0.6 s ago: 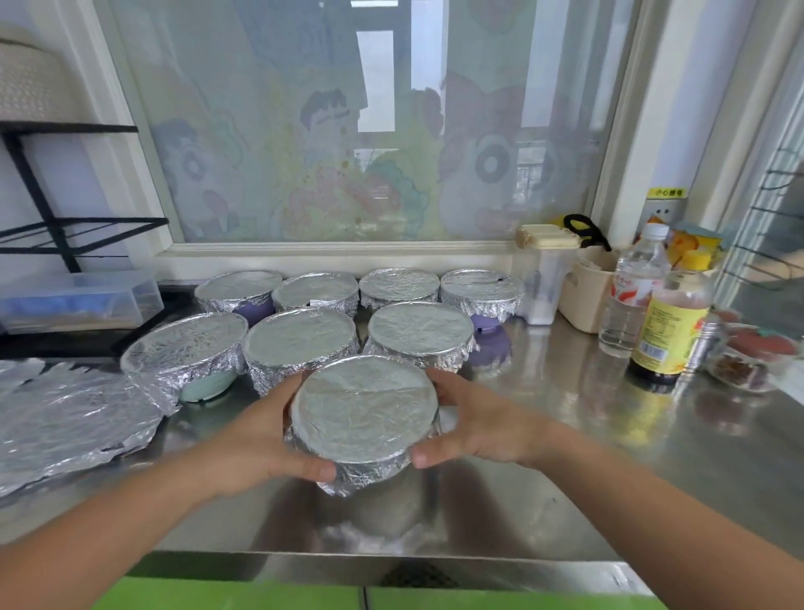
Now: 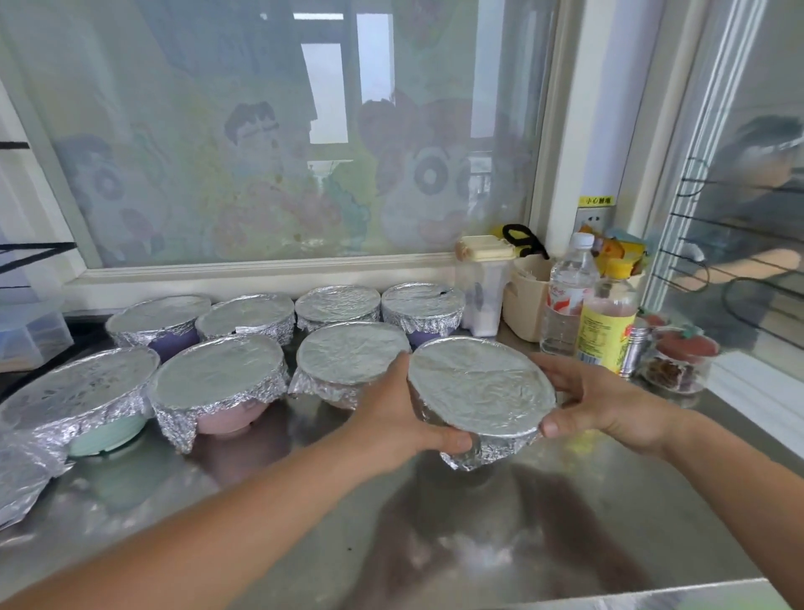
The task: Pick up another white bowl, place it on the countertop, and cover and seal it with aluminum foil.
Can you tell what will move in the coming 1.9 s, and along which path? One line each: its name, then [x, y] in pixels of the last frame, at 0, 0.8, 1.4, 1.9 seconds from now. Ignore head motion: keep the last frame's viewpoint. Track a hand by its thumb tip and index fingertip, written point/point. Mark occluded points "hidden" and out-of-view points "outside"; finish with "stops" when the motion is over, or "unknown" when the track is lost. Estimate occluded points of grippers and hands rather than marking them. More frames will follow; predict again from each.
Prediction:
foil-covered bowl: [481, 397] [462, 363] [476, 356] [476, 356]
left hand: [472, 447]/[441, 370] [444, 382]/[420, 365] [156, 397]/[142, 362] [95, 433]/[21, 398]
right hand: [541, 441]/[507, 362] [488, 391]/[482, 337] [304, 381]/[338, 318] [85, 414]/[130, 350]

